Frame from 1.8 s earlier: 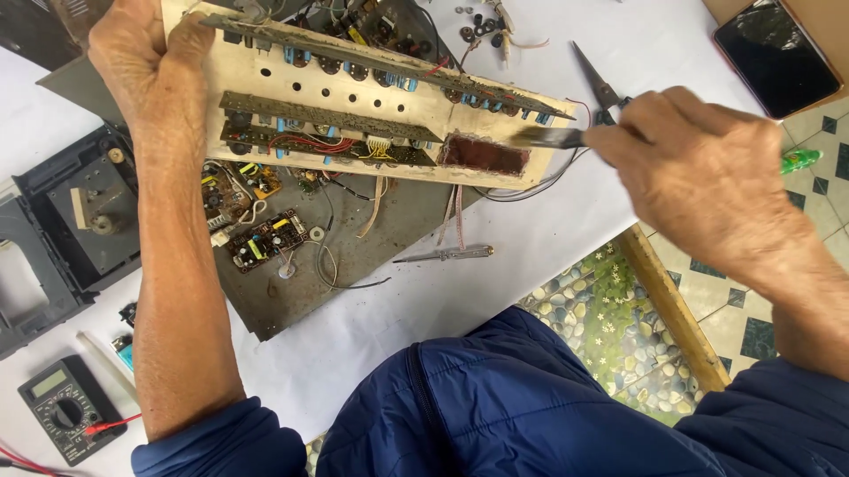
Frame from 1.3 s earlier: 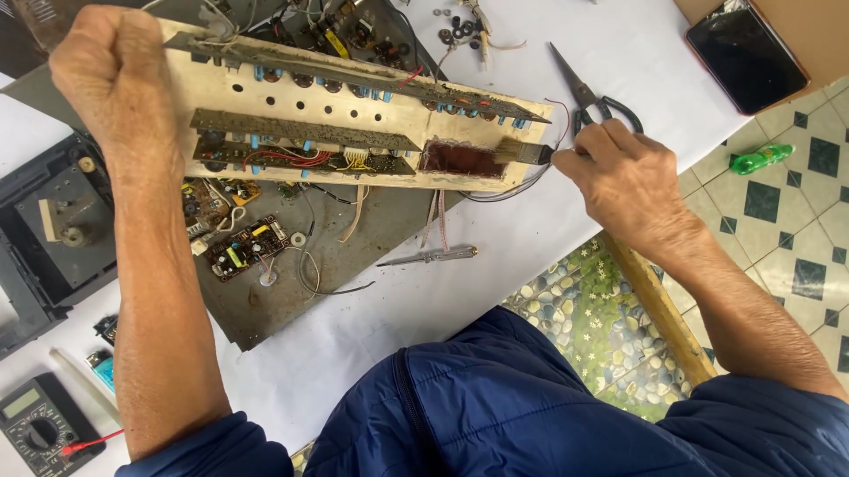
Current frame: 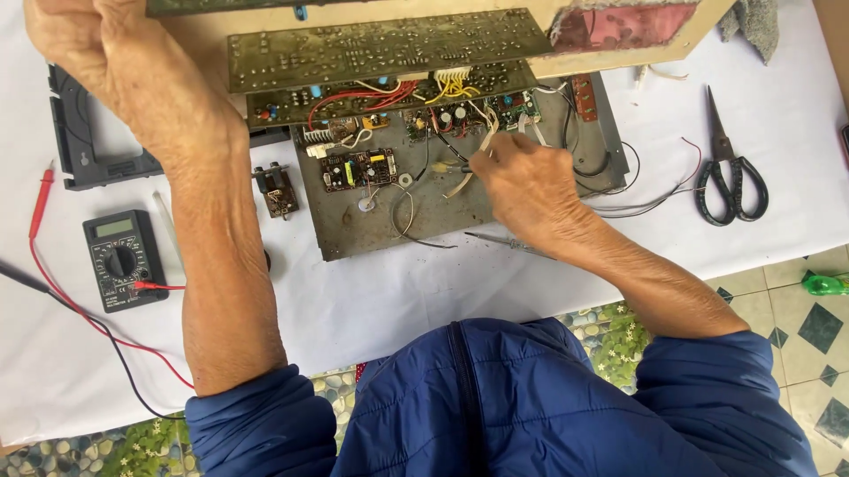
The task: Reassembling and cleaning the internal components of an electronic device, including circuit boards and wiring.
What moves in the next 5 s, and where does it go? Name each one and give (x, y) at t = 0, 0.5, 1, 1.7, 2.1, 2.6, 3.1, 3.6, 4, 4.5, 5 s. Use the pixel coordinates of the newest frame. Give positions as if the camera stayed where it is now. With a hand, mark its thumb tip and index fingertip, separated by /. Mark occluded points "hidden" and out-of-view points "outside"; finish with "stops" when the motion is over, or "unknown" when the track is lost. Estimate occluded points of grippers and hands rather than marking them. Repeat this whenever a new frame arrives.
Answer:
cream panel with circuit boards: (492, 33) (421, 31) (412, 40) (411, 53) (411, 62) (396, 72) (393, 80) stops
small black-handled paintbrush: (475, 174) hidden hidden (429, 156) (427, 161) (396, 220) (382, 197) (420, 202) (471, 162) (449, 175) (433, 191)
right hand: (501, 168)/(492, 179) (480, 168)/(454, 160) (458, 149)/(457, 163) (455, 157)/(456, 157) (465, 164)/(440, 159) (444, 206)/(426, 219) (440, 190)/(416, 192) (464, 183)/(436, 187) (508, 155)/(494, 156) (488, 169)/(471, 175) (473, 180)/(456, 187)

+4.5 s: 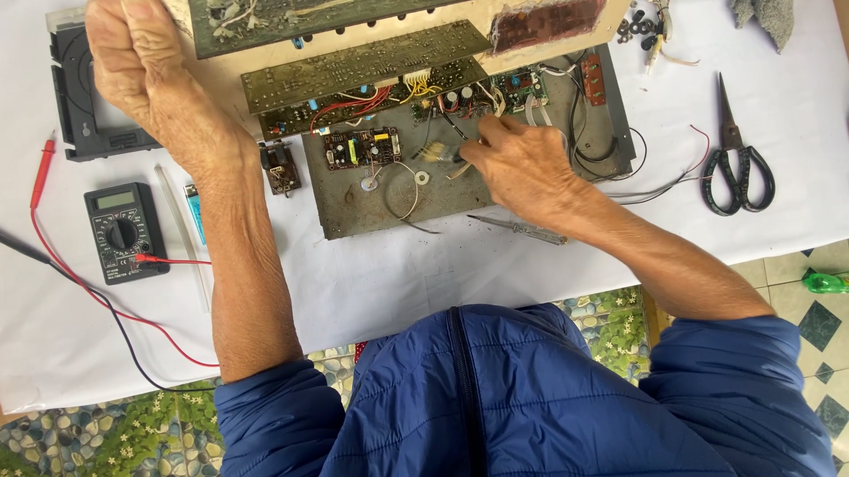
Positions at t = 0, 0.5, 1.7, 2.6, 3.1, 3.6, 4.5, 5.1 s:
cream panel with circuit boards: (405, 44) (403, 47) (402, 53) (405, 56) (403, 54) (397, 62) (417, 75) (416, 70)
small black-handled paintbrush: (456, 154) (441, 169) (467, 182) (467, 160) (474, 156) (499, 149) (541, 148) (535, 165)
left hand: outside/(157, 44) outside/(154, 60) (145, 12)/(155, 72) (155, 13)/(169, 73) (157, 16)/(173, 65) (156, 32)/(173, 74) (234, 64)/(226, 109) (239, 70)/(231, 83)
right hand: (497, 148)/(479, 154) (481, 158)/(464, 166) (514, 175)/(501, 184) (509, 151)/(489, 154) (522, 144)/(494, 149) (539, 156)/(522, 141) (557, 149)/(550, 146) (575, 156)/(557, 165)

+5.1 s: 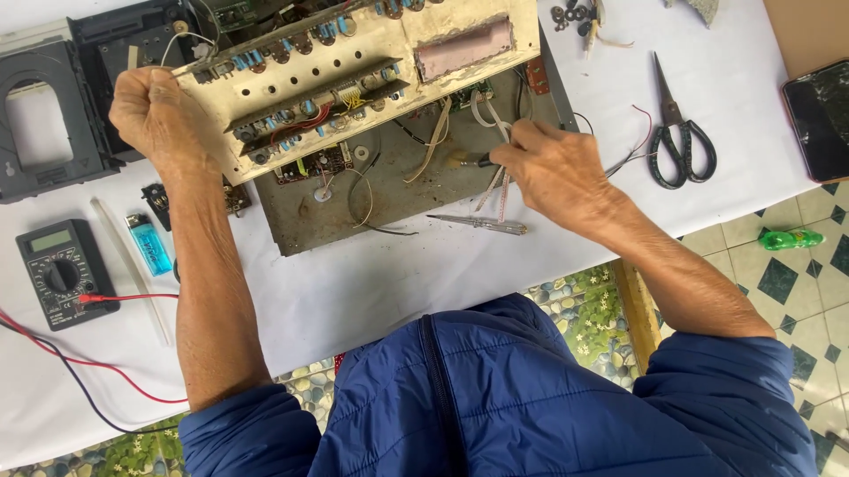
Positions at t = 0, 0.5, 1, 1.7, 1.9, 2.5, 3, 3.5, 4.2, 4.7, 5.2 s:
small black-handled paintbrush: (486, 159) (539, 145) (612, 176) (595, 182) (603, 180) (507, 148) (495, 131) (507, 134) (519, 132) (505, 132) (482, 126)
clear tester screwdriver: (482, 223) (482, 223) (482, 223) (482, 223) (482, 223) (482, 223) (482, 223) (505, 223) (378, 277) (306, 342) (306, 342)
white ribbon cables: (497, 166) (497, 166) (497, 166) (523, 136) (524, 125) (506, 126) (483, 129) (483, 129) (483, 129) (483, 129) (480, 109)
beige wire pair: (432, 143) (432, 143) (432, 143) (432, 143) (432, 143) (432, 143) (432, 143) (432, 143) (432, 143) (432, 143) (433, 125)
left hand: (166, 89)/(158, 104) (175, 93)/(181, 86) (515, 217)/(495, 197) (499, 192)/(501, 188) (490, 175)/(499, 169) (474, 123)/(469, 136) (451, 216)/(456, 222) (486, 219)/(490, 219) (360, 273)/(370, 276) (302, 281)/(320, 264) (442, 113)/(460, 101)
right hand: (523, 146)/(506, 158) (564, 154)/(551, 146) (630, 191)/(630, 177) (614, 197)/(612, 190) (620, 197)/(617, 187) (529, 159)/(519, 157) (507, 138)/(498, 133) (515, 137)/(511, 134) (528, 134)/(525, 131) (522, 134)/(515, 133) (528, 120)/(506, 129)

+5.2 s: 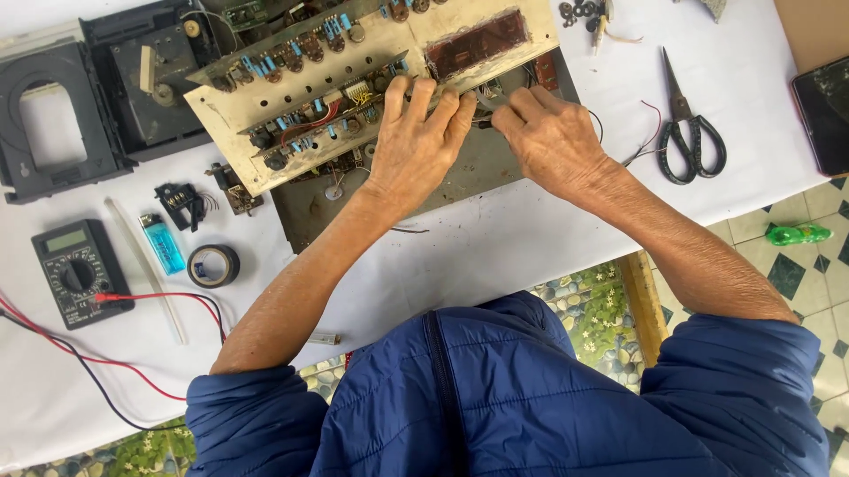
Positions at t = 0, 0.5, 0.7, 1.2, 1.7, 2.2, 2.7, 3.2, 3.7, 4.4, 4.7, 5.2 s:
small black-handled paintbrush: (487, 122) (490, 132) (480, 139) (483, 138) (503, 167) (494, 170) (496, 175) (481, 183) (479, 187) (481, 159) (508, 165) (529, 162)
white ribbon cables: (486, 103) (472, 126) (462, 133) (460, 136) (466, 128) (469, 115) stops
left hand: (447, 108)/(466, 97) (426, 144)/(426, 140) (411, 159)/(413, 157) (411, 165)/(413, 160) (425, 146)/(417, 141) (426, 132)/(416, 132) (424, 132)/(414, 133) (415, 134)/(415, 131) (417, 135)/(415, 136) (415, 137)/(415, 133) (424, 135)/(414, 134) (426, 132)/(415, 132)
right hand: (534, 115)/(511, 124) (505, 137)/(502, 140) (495, 144)/(489, 142) (499, 149)/(490, 142) (532, 169)/(522, 168) (519, 171)/(511, 172) (521, 168)/(517, 180) (510, 173)/(505, 191) (507, 179)/(499, 196) (518, 149)/(511, 165) (538, 163)/(530, 171) (554, 163)/(546, 163)

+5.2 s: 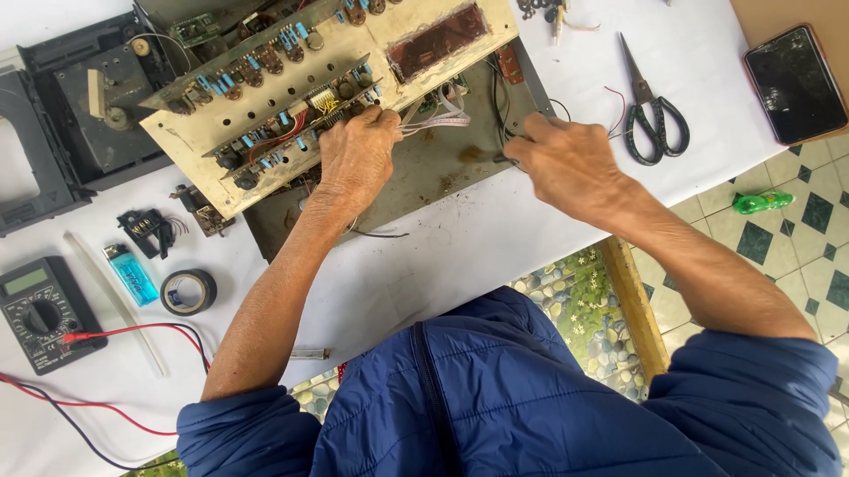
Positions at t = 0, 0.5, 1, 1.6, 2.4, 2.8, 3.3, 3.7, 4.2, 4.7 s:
small black-handled paintbrush: (501, 156) (519, 149) (524, 140) (531, 154) (501, 162) (509, 175) (448, 186) (423, 196) (457, 177) (514, 164)
right hand: (526, 155)/(518, 156) (546, 158)/(536, 151) (551, 150)/(541, 145) (564, 167)/(549, 156) (544, 162)/(531, 176) (543, 166)/(526, 182) (487, 179)/(472, 195) (467, 188)/(452, 202) (497, 171)/(487, 189) (558, 153)/(540, 168)

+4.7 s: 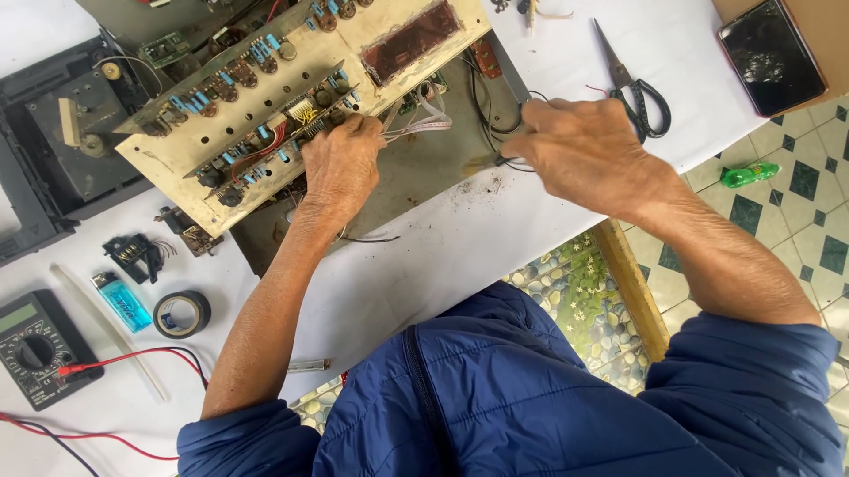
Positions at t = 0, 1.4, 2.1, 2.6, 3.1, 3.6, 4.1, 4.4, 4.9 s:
small black-handled paintbrush: (499, 160) (570, 124) (598, 164) (608, 168) (568, 193) (511, 120) (519, 94) (538, 118) (535, 125)
white ribbon cables: (424, 123) (437, 145) (444, 89) (444, 89) hidden hidden hidden hidden hidden
long black and grey wires: (515, 163) (515, 163) (515, 163) (545, 154) (573, 105) (566, 54) (557, 43) (558, 49) (552, 68)
left hand: (381, 143)/(372, 143) (368, 168)/(383, 164) (473, 146)/(493, 137) (494, 138)/(498, 135) (489, 104)/(509, 104) (495, 69)/(496, 75) (481, 58)/(488, 65) (477, 65)/(488, 69) (461, 79)/(484, 84)
right hand: (542, 147)/(525, 163) (597, 120)/(584, 116) (619, 177)/(614, 168) (626, 184)/(624, 175) (592, 205)/(590, 191) (549, 135)/(517, 121) (567, 119)/(544, 109) (584, 131)/(559, 122) (562, 137)/(546, 133)

